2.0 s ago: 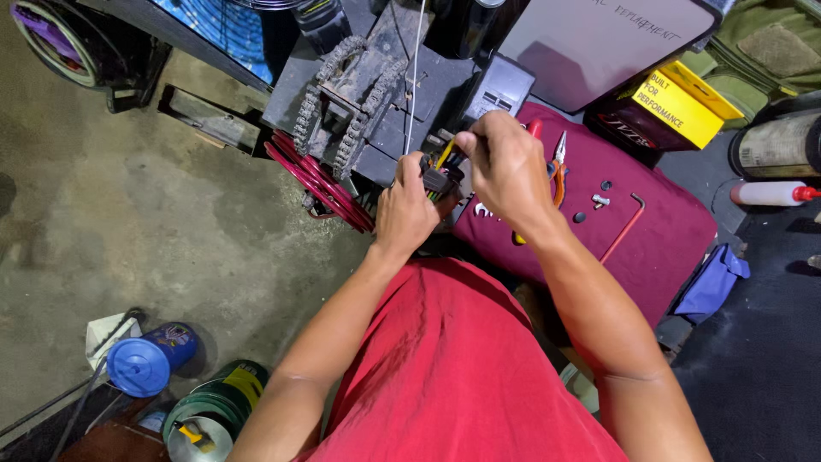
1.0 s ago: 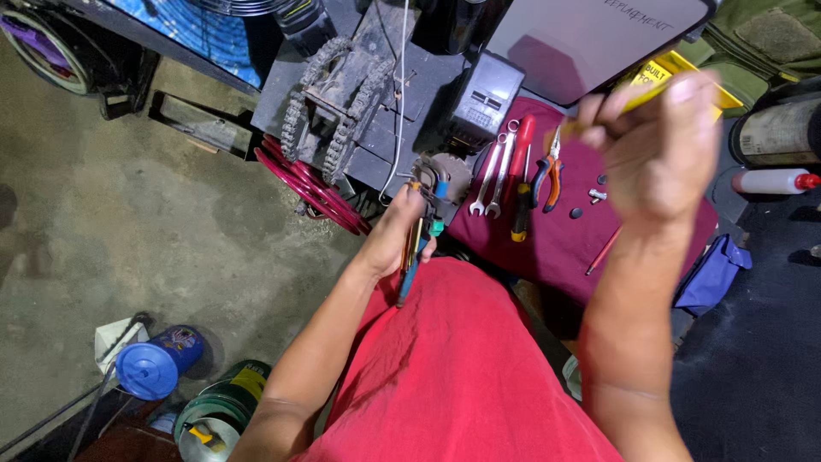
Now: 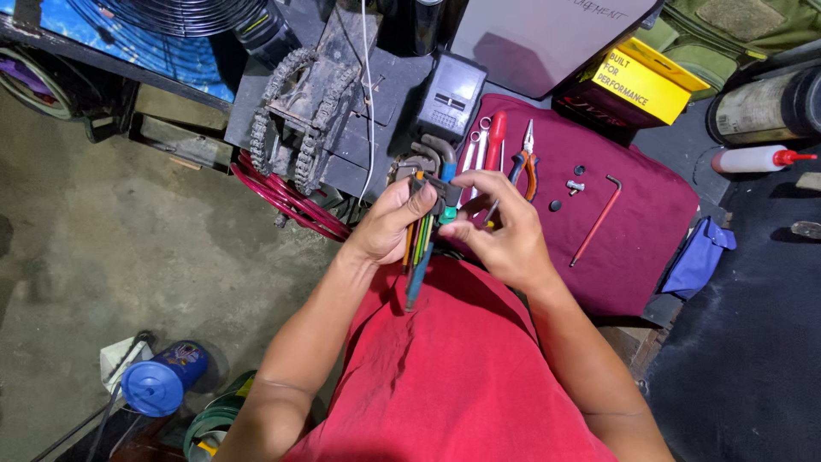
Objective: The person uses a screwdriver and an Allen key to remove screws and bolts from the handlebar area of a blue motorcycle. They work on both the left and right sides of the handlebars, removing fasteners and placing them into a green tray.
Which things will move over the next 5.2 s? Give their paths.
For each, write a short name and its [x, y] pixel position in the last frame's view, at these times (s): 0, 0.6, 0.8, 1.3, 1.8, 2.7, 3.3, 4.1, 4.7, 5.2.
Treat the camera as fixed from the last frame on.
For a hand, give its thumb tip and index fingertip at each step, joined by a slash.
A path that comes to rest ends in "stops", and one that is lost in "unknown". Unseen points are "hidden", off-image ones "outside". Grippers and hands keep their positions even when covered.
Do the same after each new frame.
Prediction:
yellow Allen key: [490, 218] [536, 196] [540, 209] [526, 205] [521, 208] [530, 226] [356, 380] outside outside outside
multicolored Allen key set in holder: [430, 209] [376, 150] [378, 141] [381, 123] [386, 111] [398, 150] [398, 150] hidden hidden hidden
red screwdriver: [495, 144] [495, 144] [495, 144] [495, 144] [495, 144] [498, 207] [306, 425] outside outside outside
left hand: [427, 186]/[453, 188] [389, 130]/[371, 114] [388, 119]/[375, 99] [390, 116]/[373, 90] [405, 104]/[380, 74] [399, 209]/[396, 191] [316, 419]/[338, 412] outside outside outside
right hand: [444, 228]/[460, 180] [520, 195]/[510, 197] [527, 206]/[513, 209] [515, 201]/[505, 202] [506, 201]/[507, 200] [497, 227]/[496, 230] [355, 391]/[348, 390] outside outside outside

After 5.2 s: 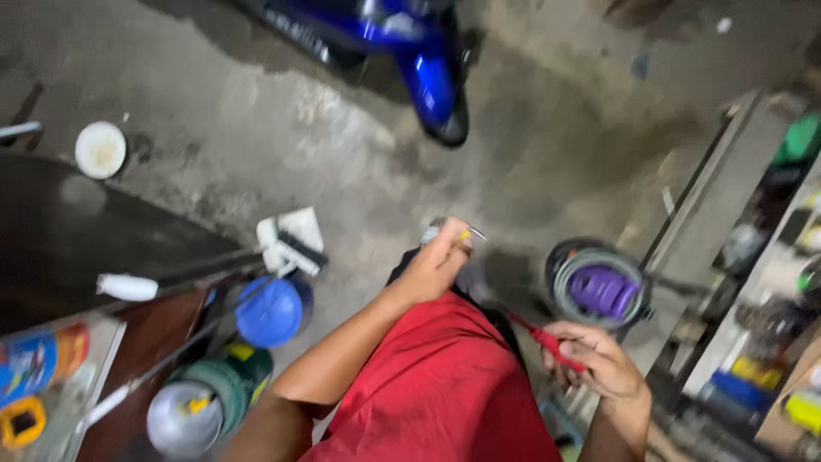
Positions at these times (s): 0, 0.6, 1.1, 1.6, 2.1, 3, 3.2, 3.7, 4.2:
yellow Allen key: [463, 236] outside outside outside outside outside outside outside outside
red screwdriver: [549, 343] outside outside outside outside outside outside outside hidden
left hand: [475, 241]/[473, 235] outside outside outside outside outside outside outside outside
right hand: [568, 347]/[548, 345] outside outside outside outside outside outside outside outside

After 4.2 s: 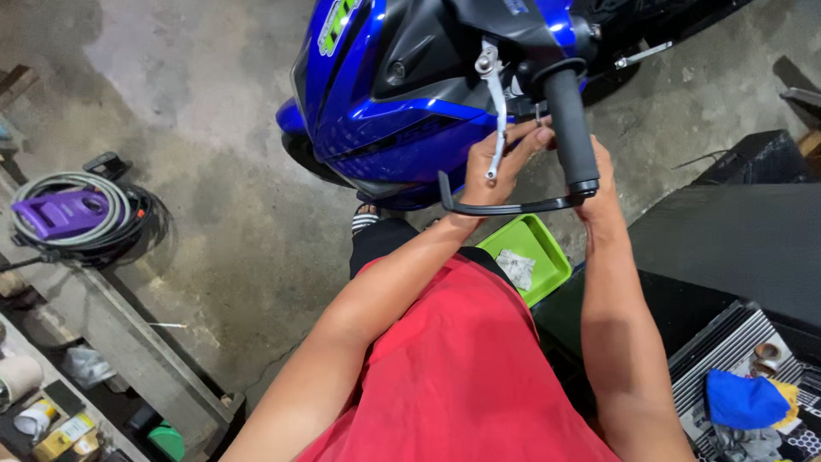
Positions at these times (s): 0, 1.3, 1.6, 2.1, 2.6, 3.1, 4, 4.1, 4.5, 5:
yellow Allen key: [539, 119] [546, 114] [543, 110] [546, 112] [585, 107] hidden hidden hidden [610, 94] [601, 132]
red screwdriver: hidden hidden hidden hidden [523, 140] [526, 143] [532, 145] [535, 147] [541, 185] [518, 216]
left hand: [543, 135]/[546, 120] [547, 127]/[549, 121] [545, 126]/[549, 118] [549, 123]/[556, 121] [551, 116]/[551, 105] [546, 124]/[543, 126] [549, 130]/[540, 124] [548, 137]/[540, 127] [547, 118]/[566, 128] [555, 145]/[565, 151]
right hand: [563, 144]/[552, 135] [556, 138]/[556, 129] [555, 133]/[553, 128] [568, 121]/[562, 119] [594, 106]/[592, 104] [548, 138]/[546, 128] [544, 138]/[539, 136] [562, 123]/[562, 122] [650, 63]/[650, 51] [624, 92]/[603, 99]

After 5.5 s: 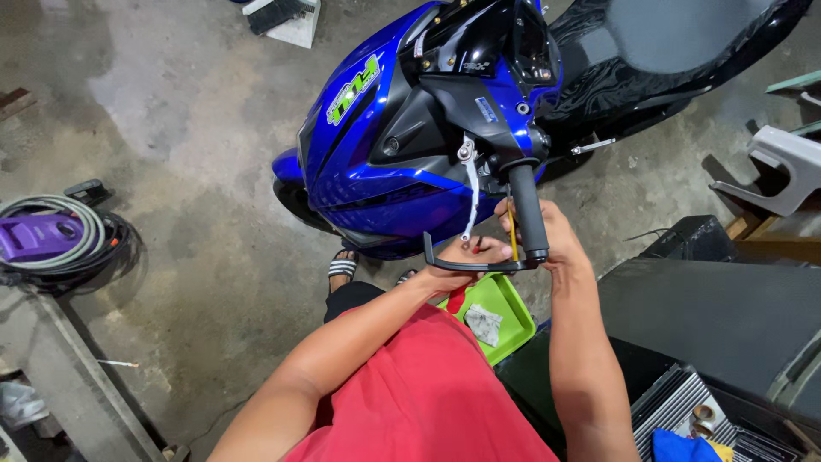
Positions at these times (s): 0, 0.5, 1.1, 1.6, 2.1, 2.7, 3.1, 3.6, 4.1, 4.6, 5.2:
yellow Allen key: [512, 231] [512, 237] [514, 232] [511, 242] [514, 234] hidden hidden hidden [488, 259] hidden hidden
red screwdriver: [463, 285] [476, 284] [467, 277] [468, 253] [461, 251] [464, 210] [460, 209] [445, 202] [438, 192] [409, 270] [318, 280]
left hand: [506, 252]/[505, 263] [514, 243]/[514, 257] [499, 216]/[496, 227] [490, 198]/[490, 185] [492, 198]/[490, 184] [493, 206]/[492, 194] [491, 204]/[484, 193] [470, 202]/[455, 190] [464, 185]/[457, 172] [407, 239]/[432, 234] [344, 254]/[353, 258]
right hand: [513, 209]/[501, 209] [504, 202]/[503, 211] [503, 200]/[505, 206] [506, 208]/[503, 208] [503, 205]/[506, 199] [501, 192]/[511, 188] [506, 195]/[510, 200] [503, 228]/[500, 232] [488, 235]/[480, 236] [411, 260]/[418, 251] [518, 264]/[552, 270]

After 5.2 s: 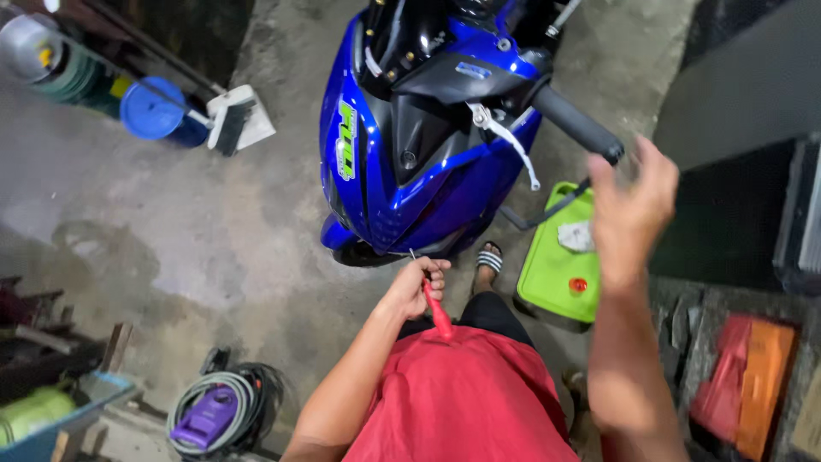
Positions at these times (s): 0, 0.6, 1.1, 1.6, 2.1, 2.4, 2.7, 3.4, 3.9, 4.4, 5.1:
yellow Allen key: hidden hidden hidden hidden hidden hidden hidden [523, 260] [518, 167] [582, 148] [589, 137]
red screwdriver: [434, 303] [415, 324] [442, 306] [464, 296] [457, 297] [446, 298] [452, 291] [506, 298] [588, 219] [586, 129] [589, 128]
blue motorcycle's handlebar assembly: [443, 32] [436, 39] [466, 36] stops
left hand: [437, 268]/[446, 266] [419, 284]/[428, 282] [443, 266]/[450, 264] [462, 254]/[468, 252] [456, 258]/[461, 256] [444, 260]/[452, 256] [450, 250]/[460, 246] [531, 233]/[525, 256] [543, 160]/[531, 188] [599, 141]/[590, 122] [605, 133]/[601, 108]
right hand: [598, 169]/[634, 151] [650, 118]/[678, 87] [682, 65]/[697, 43] [708, 60]/[732, 43] [565, 113]/[568, 104] [556, 113]/[558, 107] [565, 123]/[583, 115] [545, 252]/[555, 239] [591, 219]/[571, 222] [594, 135]/[578, 153] [598, 129]/[580, 143]

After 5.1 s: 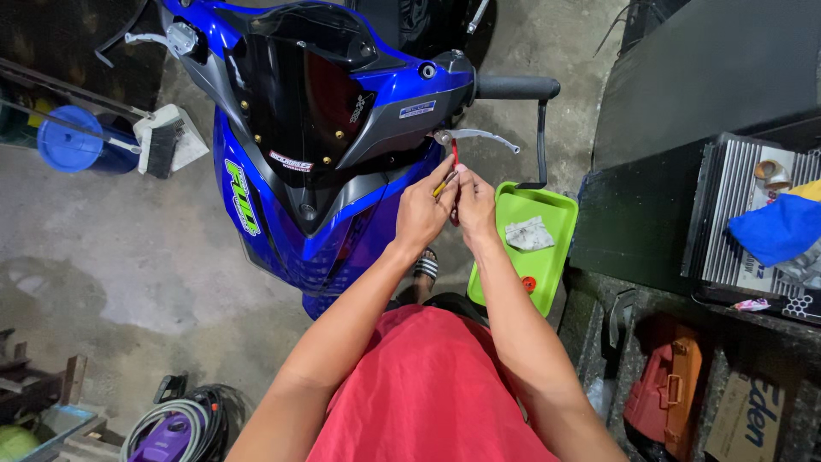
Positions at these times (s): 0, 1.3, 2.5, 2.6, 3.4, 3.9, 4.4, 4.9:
yellow Allen key: [441, 186] [438, 183] [430, 215] [431, 216] [436, 212] [438, 207] [429, 208] [441, 200]
red screwdriver: [457, 167] [457, 183] [456, 170] [451, 181] [450, 186] stops
left hand: [455, 181]/[451, 154] [452, 177]/[449, 151] [454, 227]/[447, 220] [458, 228]/[446, 220] [453, 212]/[454, 219] [451, 210]/[454, 222] [458, 208]/[447, 211] [447, 206]/[450, 222]
right hand: [465, 168]/[449, 183] [465, 165]/[456, 194] [443, 166]/[452, 181] [448, 167]/[444, 175] [452, 152]/[441, 156] [451, 146]/[438, 147] [446, 149]/[443, 142] [462, 123]/[452, 126]

